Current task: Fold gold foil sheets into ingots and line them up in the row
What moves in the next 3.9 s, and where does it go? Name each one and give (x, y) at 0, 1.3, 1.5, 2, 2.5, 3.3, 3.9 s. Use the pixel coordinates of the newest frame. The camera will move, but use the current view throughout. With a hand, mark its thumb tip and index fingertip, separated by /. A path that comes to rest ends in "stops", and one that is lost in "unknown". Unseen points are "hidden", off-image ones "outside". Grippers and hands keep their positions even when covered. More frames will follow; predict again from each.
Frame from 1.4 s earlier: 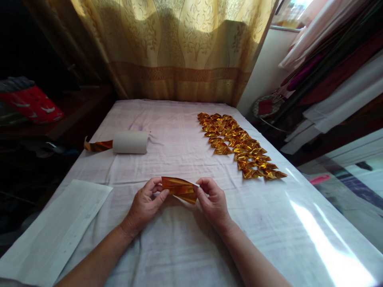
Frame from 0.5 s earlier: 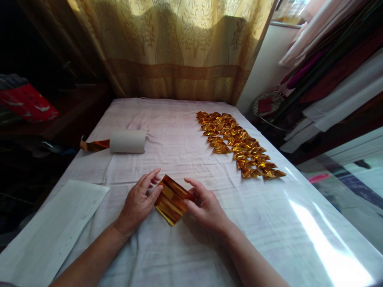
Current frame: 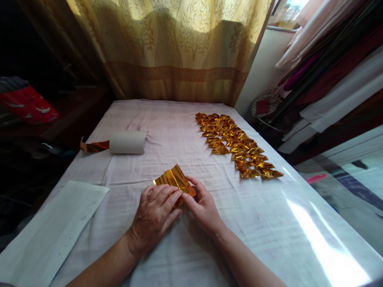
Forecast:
left hand: (180, 206)/(182, 194) (172, 204)/(172, 202) (171, 201)/(170, 202) (168, 195)/(169, 189) (178, 207)/(184, 197) (183, 210)/(183, 198) (168, 213)/(171, 201)
right hand: (183, 194)/(184, 178) (185, 198)/(180, 197) (187, 196)/(184, 195) (188, 189)/(191, 191) (188, 188)/(192, 191) (184, 190)/(190, 189) (194, 187)/(190, 187)

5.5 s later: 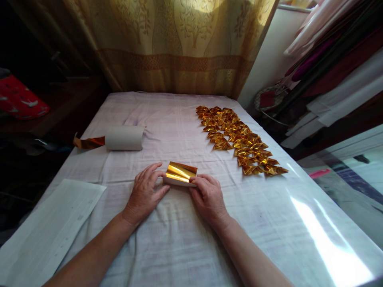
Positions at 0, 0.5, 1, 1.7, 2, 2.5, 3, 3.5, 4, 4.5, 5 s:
gold foil sheet: (181, 175) (181, 190) (184, 188) (178, 182) stops
left hand: (166, 184)/(165, 177) (167, 186)/(167, 179) (180, 203)/(186, 194) (176, 201)/(180, 189) (174, 199)/(180, 196) (169, 191)/(174, 188) (179, 203)/(182, 189) (180, 205)/(183, 190) (179, 205)/(183, 190) (180, 206)/(185, 192) (160, 213)/(166, 197)
right hand: (193, 186)/(189, 185) (199, 184)/(198, 172) (195, 181)/(195, 166) (188, 192)/(183, 190) (186, 194)/(183, 195) (187, 184)/(185, 186) (186, 181)/(185, 185) (187, 181)/(186, 177) (185, 184)/(186, 181) (191, 185)/(190, 181) (191, 185)/(190, 180)

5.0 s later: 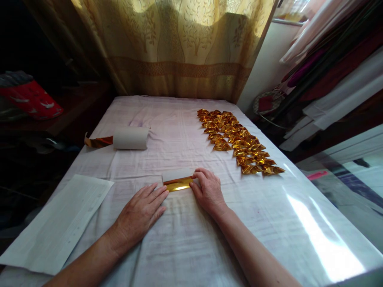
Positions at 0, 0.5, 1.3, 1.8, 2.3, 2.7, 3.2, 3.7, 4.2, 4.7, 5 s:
left hand: (164, 207)/(169, 193) (167, 195)/(169, 193) (177, 195)/(177, 190) (175, 191)/(175, 189) (174, 185)/(171, 187) (173, 183)/(170, 187) (172, 184)/(170, 186) (173, 184)/(170, 185) (171, 184)/(171, 184) (177, 186)/(171, 184) (173, 185)/(172, 183)
right hand: (193, 182)/(192, 178) (194, 181)/(191, 178) (182, 193)/(178, 190) (179, 188)/(178, 191) (179, 185)/(180, 189) (180, 183)/(180, 187) (181, 183)/(180, 185) (177, 184)/(179, 186) (184, 186)/(182, 189) stops

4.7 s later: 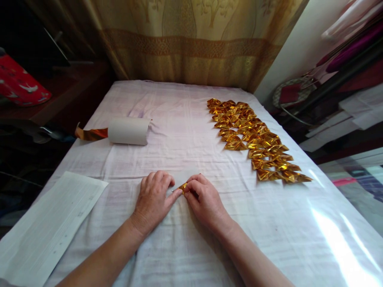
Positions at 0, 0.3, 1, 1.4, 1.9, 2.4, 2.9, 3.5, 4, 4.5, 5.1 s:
left hand: (179, 190)/(172, 188) (175, 189)/(174, 187) (182, 194)/(185, 189) (181, 194)/(184, 188) (179, 191)/(183, 186) (176, 190)/(180, 189) (181, 199)/(186, 192) (181, 200)/(187, 191) (181, 202)/(188, 192) (180, 201)/(185, 196) (180, 202)/(189, 197)
right hand: (187, 190)/(185, 194) (187, 190)/(184, 195) (193, 186)/(187, 188) (203, 190)/(190, 184) (187, 190)/(184, 188) (192, 190)/(189, 191) (191, 191)/(188, 190) (191, 185)/(191, 188) (190, 184)/(192, 188) (191, 191)/(185, 191) (191, 190)/(188, 192)

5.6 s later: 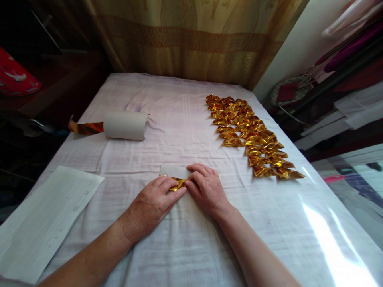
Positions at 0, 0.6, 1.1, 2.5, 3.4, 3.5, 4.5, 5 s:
left hand: (177, 197)/(187, 189) (175, 196)/(186, 187) (175, 196)/(186, 188) (175, 202)/(182, 193) (176, 195)/(181, 192) (175, 194)/(181, 191) (168, 186)/(169, 180) (167, 184)/(167, 184)
right hand: (186, 181)/(188, 183) (189, 180)/(187, 181) (189, 179)/(188, 182) (192, 178)/(186, 179) (189, 181)/(184, 182) (184, 185)/(182, 185) (180, 189)/(180, 183) (184, 183)/(182, 184)

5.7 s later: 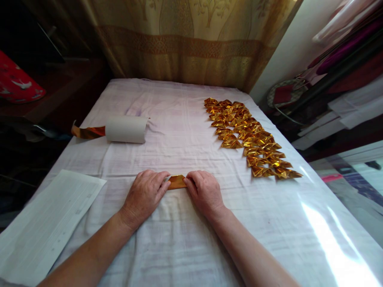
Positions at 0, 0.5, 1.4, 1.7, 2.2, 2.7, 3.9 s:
left hand: (168, 182)/(169, 177) (167, 183)/(167, 183) (165, 183)/(164, 185) (164, 185)/(167, 180) (175, 184)/(178, 172) (180, 187)/(182, 188) (177, 196)/(177, 198)
right hand: (185, 178)/(187, 182) (181, 183)/(178, 172) (191, 197)/(187, 177) (189, 197)/(187, 177) (187, 196)/(186, 178) (198, 191)/(185, 179) (183, 192)/(182, 195)

